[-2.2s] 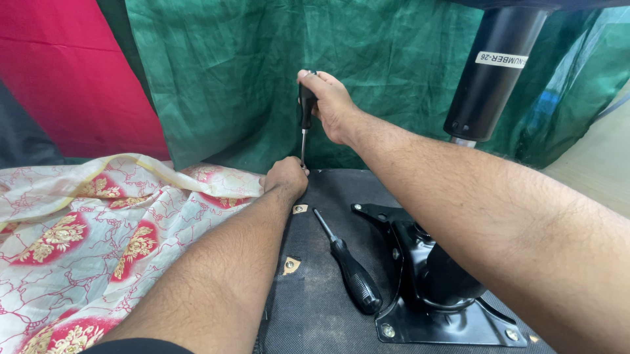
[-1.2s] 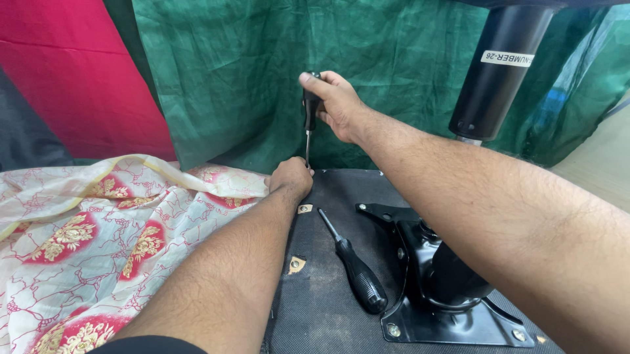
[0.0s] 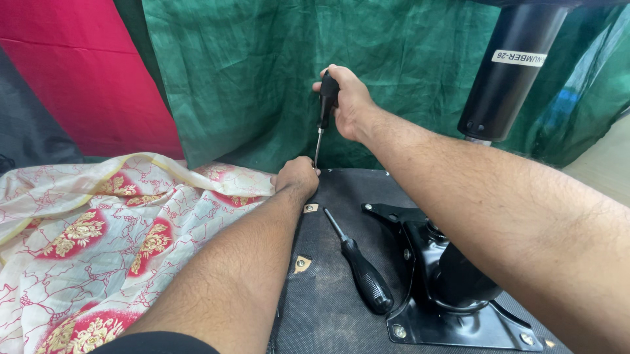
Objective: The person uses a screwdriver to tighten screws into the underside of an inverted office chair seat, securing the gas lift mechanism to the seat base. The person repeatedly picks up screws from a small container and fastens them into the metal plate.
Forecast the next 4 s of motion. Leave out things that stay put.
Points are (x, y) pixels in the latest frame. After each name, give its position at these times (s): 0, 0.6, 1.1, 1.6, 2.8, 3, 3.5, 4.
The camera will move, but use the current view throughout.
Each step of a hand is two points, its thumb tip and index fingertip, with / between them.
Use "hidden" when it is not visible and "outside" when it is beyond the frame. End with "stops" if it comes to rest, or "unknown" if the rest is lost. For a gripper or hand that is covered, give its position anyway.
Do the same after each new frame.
right hand: (331, 69)/(325, 76) (318, 66)/(314, 79) (322, 67)/(312, 80) (321, 67)/(311, 82) (322, 74)/(325, 84) (330, 66)/(318, 83) stops

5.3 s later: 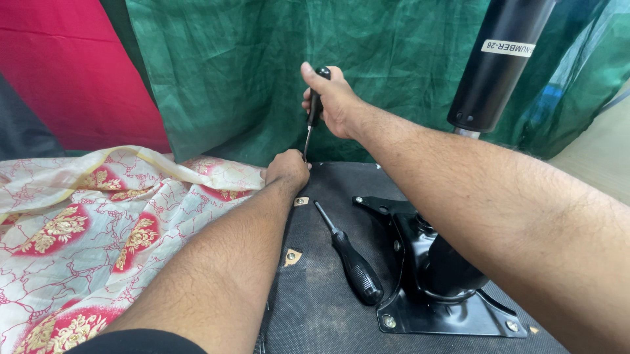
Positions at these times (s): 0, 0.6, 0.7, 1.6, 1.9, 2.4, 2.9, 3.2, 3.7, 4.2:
right hand: (306, 67)/(313, 76) (314, 55)/(299, 74) (307, 60)/(298, 77) (308, 61)/(298, 71) (305, 68)/(314, 76) (307, 64)/(309, 76) (304, 68)/(310, 77) (292, 76)/(300, 79) (294, 74)/(307, 79) (297, 72)/(302, 73)

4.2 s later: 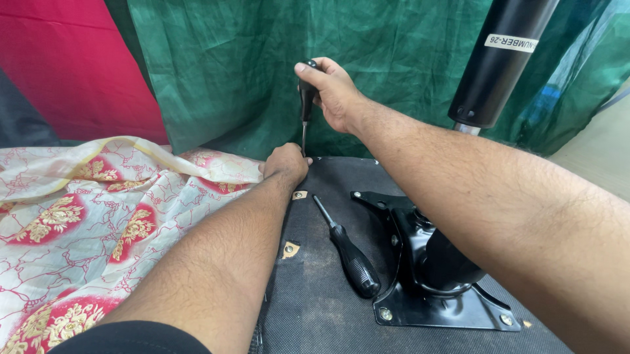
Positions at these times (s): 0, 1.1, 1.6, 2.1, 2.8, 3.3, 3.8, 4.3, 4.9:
right hand: (297, 66)/(302, 67) (304, 72)/(321, 68) (317, 69)/(324, 62) (308, 58)/(307, 61) (300, 58)/(298, 68) (297, 71)/(302, 72) (301, 58)/(297, 71) (302, 91)/(304, 71) (311, 83)/(319, 59)

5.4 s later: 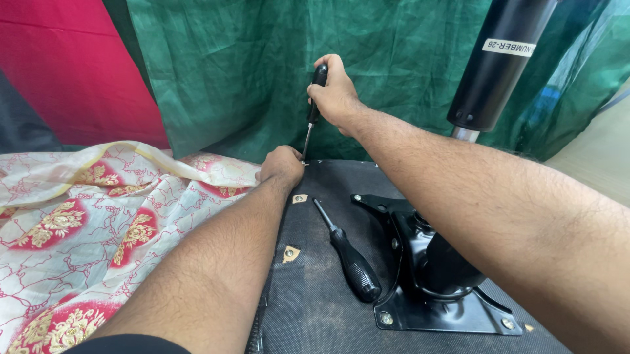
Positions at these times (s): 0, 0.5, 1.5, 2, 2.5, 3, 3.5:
right hand: (312, 91)/(316, 67) (312, 91)/(317, 65) (289, 72)/(306, 76) (291, 69)/(288, 70) (297, 94)/(301, 82) (297, 90)/(299, 86) (301, 88)/(296, 88)

